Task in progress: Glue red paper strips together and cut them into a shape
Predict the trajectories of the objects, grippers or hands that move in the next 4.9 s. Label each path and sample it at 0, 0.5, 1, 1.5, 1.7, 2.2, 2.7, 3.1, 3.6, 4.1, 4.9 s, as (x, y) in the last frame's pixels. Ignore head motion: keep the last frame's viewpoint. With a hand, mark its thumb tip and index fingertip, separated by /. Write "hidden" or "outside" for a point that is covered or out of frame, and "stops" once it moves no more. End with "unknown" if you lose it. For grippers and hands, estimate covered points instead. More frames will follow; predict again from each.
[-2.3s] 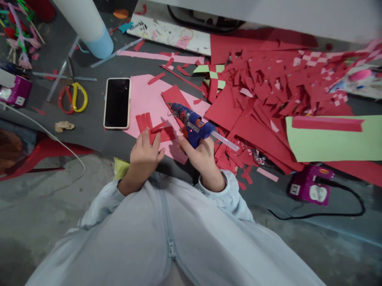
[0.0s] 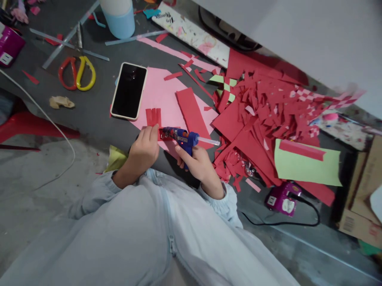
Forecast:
blue hot glue gun: (182, 137) (182, 138) (186, 136) (213, 123) stops
left hand: (156, 141)/(158, 125) (156, 141)/(157, 125) (156, 141)/(158, 126) (156, 141)/(162, 126) (156, 141)/(164, 132) stops
right hand: (174, 147)/(177, 164) (175, 146)/(178, 163) (178, 146)/(181, 161) (201, 132)/(197, 144) (200, 130)/(197, 142) (199, 131)/(196, 142) (200, 131)/(196, 145) stops

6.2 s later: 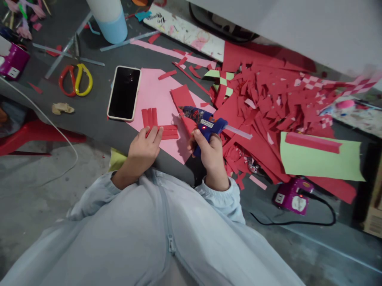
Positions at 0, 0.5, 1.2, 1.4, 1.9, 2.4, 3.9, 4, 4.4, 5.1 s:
blue hot glue gun: (205, 121) (204, 121) (204, 121) (204, 121) (206, 122) (207, 123) (203, 122) (203, 122) (203, 122) (198, 127)
left hand: (157, 142)/(161, 129) (160, 142)/(165, 129) (167, 140)/(174, 129) (172, 142)/(177, 131) (176, 144)/(179, 134) (177, 146)/(181, 138) (151, 129)/(155, 107) (151, 127)/(157, 104) (149, 117)/(160, 104) (151, 151)/(156, 150)
right hand: (194, 130)/(191, 146) (193, 130)/(190, 146) (193, 129)/(191, 146) (194, 130)/(191, 147) (195, 130)/(192, 149) (196, 131)/(192, 149) (193, 131)/(190, 145) (193, 131)/(190, 144) (192, 131)/(191, 145) (188, 136)/(188, 153)

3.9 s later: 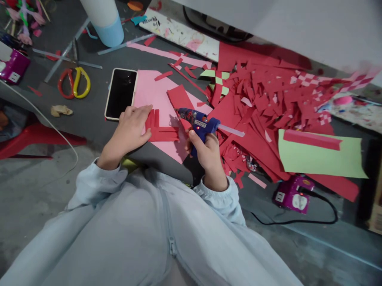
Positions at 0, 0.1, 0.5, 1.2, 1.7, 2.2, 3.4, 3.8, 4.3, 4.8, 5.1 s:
blue hot glue gun: (199, 121) (199, 121) (199, 121) (194, 126) (179, 136) (178, 136) (179, 136) (184, 134) (198, 123) stops
L-shaped woven red paper strips: (158, 130) (158, 130) (158, 132) (156, 134) (154, 137) (154, 137) (155, 137) (154, 137) (156, 136) stops
left hand: (148, 129)/(152, 107) (148, 127)/(153, 105) (146, 117)/(157, 105) (148, 151)/(153, 150) (152, 157)/(157, 158) (151, 157)/(156, 156) (153, 156)/(155, 155) (152, 156)/(156, 153) (143, 125)/(148, 114) (152, 146)/(155, 137) (152, 146)/(155, 136)
right hand: (189, 130)/(187, 145) (189, 130)/(187, 143) (189, 130)/(187, 144) (184, 135)/(185, 152) (172, 146)/(180, 164) (172, 146)/(180, 163) (171, 146)/(181, 165) (175, 143)/(182, 160) (189, 134)/(187, 146) (188, 134)/(187, 151) (188, 134)/(186, 150)

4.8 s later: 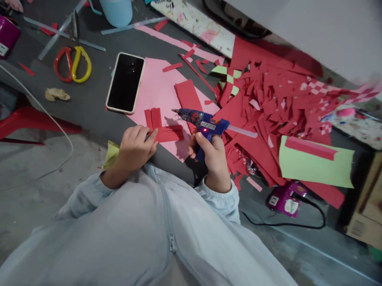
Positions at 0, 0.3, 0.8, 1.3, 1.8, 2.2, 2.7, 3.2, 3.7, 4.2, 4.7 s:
blue hot glue gun: (206, 122) (206, 123) (206, 122) (206, 123) (206, 124) (207, 123) (216, 121) stops
left hand: (154, 142)/(157, 132) (154, 141)/(157, 131) (154, 140)/(156, 131) (152, 131)/(155, 120) (149, 125)/(151, 110) (151, 143)/(157, 132) (165, 150)/(167, 130) (169, 145)/(163, 125) (171, 144)/(163, 124) (173, 149)/(169, 126) (175, 153)/(181, 131)
right hand: (194, 132)/(190, 149) (194, 132)/(189, 149) (193, 132)/(190, 149) (194, 132)/(191, 149) (193, 133)/(191, 149) (196, 133)/(192, 145) (205, 130)/(197, 134) (204, 130)/(197, 134) (204, 131)/(195, 136) stops

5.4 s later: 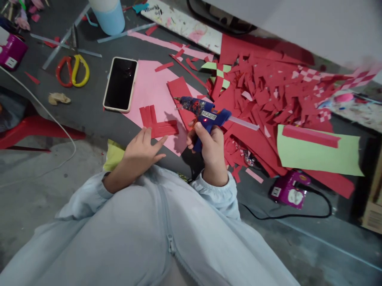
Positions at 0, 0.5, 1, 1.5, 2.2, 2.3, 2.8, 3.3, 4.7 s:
left hand: (162, 155)/(167, 136) (160, 153)/(160, 135) (159, 152)/(160, 135) (159, 152)/(160, 134) (154, 150)/(159, 139) (155, 150)/(161, 139) (148, 146)/(152, 135) (172, 151)/(172, 134) (153, 137)/(151, 129)

